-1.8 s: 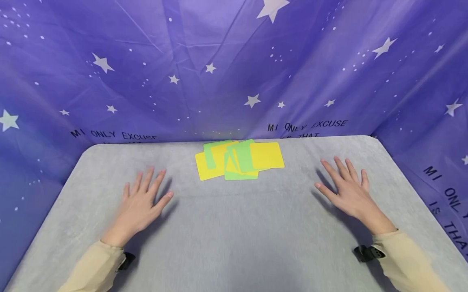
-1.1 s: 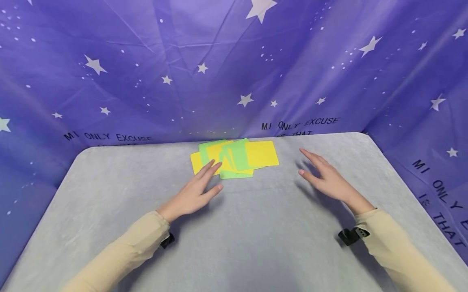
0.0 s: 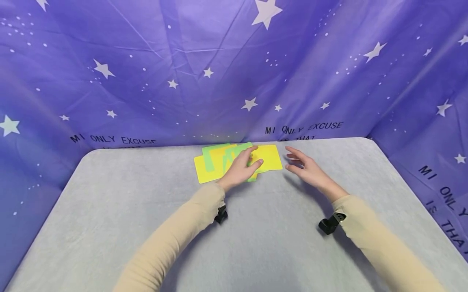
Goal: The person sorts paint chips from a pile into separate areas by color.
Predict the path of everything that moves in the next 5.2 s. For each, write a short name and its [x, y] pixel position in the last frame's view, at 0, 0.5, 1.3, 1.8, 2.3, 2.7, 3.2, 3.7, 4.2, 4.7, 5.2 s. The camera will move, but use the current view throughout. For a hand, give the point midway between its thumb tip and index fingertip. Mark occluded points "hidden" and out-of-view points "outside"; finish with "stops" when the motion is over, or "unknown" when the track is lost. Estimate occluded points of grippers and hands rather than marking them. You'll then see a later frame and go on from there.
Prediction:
yellow paint chip: [267, 158] [266, 158] [266, 160] [269, 162] [270, 170] [270, 176] [262, 184] [269, 193] [282, 201] [292, 206] [297, 211]
left hand: [262, 153] [263, 156] [260, 154] [259, 157] [258, 166] [255, 173] [250, 179] [255, 190] [268, 200] [279, 209] [285, 218]
right hand: [291, 156] [283, 155] [284, 159] [290, 163] [289, 169] [288, 173] [282, 183] [288, 192] [300, 197] [309, 203] [310, 211]

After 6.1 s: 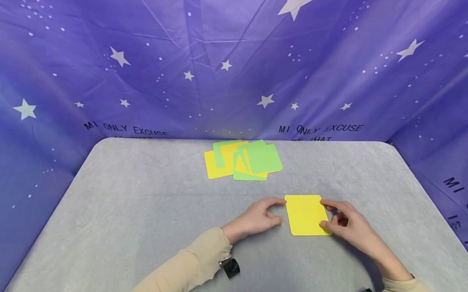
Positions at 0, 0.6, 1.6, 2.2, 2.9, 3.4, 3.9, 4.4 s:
green paint chip: [265, 158] [265, 158] [265, 158] [267, 158] [266, 159] [268, 162] [272, 168] [273, 177]
left hand: [288, 214] [274, 192] [259, 165] [255, 164] [254, 165] [254, 166] [255, 170] [259, 179]
right hand: [326, 213] [323, 207] [304, 191] [288, 164] [281, 161] [284, 165] [288, 169] [290, 178]

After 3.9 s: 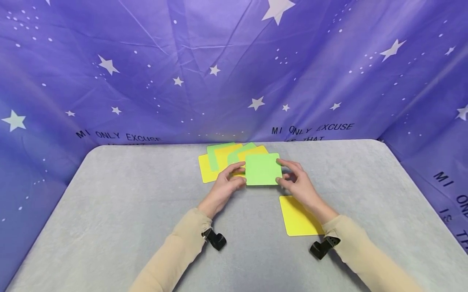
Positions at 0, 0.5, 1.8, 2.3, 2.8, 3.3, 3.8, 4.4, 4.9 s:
green paint chip: [263, 170] [264, 178] [252, 189] [248, 198] [232, 207] [210, 209] [187, 215] [178, 217] [179, 218]
left hand: [249, 172] [252, 181] [238, 193] [235, 200] [220, 209] [197, 211] [175, 214] [169, 216] [168, 216]
right hand: [281, 170] [283, 178] [271, 192] [264, 200] [249, 211] [227, 212] [204, 214] [195, 217] [196, 219]

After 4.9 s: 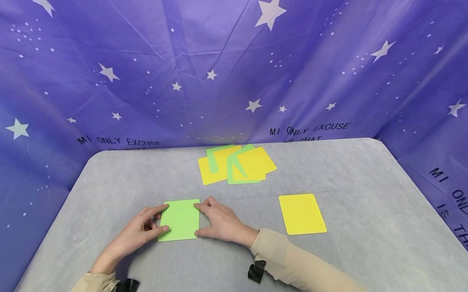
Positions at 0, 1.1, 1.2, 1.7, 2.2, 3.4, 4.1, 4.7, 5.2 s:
yellow paint chip: [257, 161] [257, 161] [257, 161] [257, 161] [257, 161] [259, 165] [269, 177] [282, 193] [288, 201]
left hand: [169, 218] [188, 208] [193, 205] [225, 196] [250, 176] [248, 170] [252, 179] [267, 195] [275, 202]
right hand: [197, 220] [227, 210] [232, 208] [262, 190] [277, 171] [275, 164] [286, 177] [300, 192] [307, 200]

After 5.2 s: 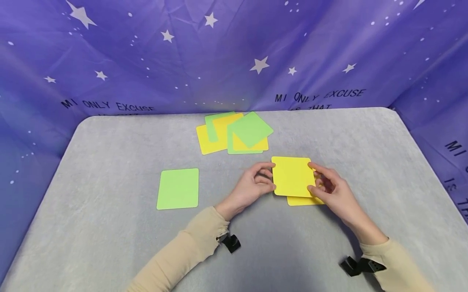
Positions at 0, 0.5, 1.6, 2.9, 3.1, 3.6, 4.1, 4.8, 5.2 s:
yellow paint chip: [293, 177] [303, 183] [304, 186] stops
green paint chip: [252, 130] [252, 130] [252, 130] [252, 130] [252, 130] [252, 130] [251, 131] [257, 135] [260, 139]
left hand: [279, 178] [290, 183] [287, 194] [249, 154] [247, 150] [245, 144] [246, 143] [245, 145] [243, 147]
right hand: [313, 176] [321, 183] [324, 184] [300, 146] [292, 140] [276, 126] [267, 123] [272, 132] [278, 139]

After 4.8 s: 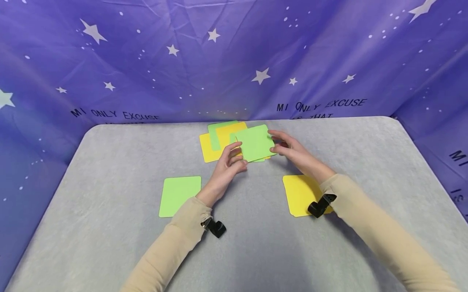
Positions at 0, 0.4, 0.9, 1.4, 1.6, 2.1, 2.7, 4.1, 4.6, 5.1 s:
green paint chip: [256, 144] [259, 148] [259, 157] [255, 166] [251, 170] [239, 174] [222, 180] [182, 195] stops
left hand: [247, 152] [245, 155] [242, 160] [239, 168] [236, 170] [222, 173] [205, 181] [165, 195] [154, 192] [163, 185]
right hand: [274, 139] [280, 147] [280, 156] [275, 165] [271, 168] [259, 169] [243, 174] [204, 190] [209, 192] [228, 183]

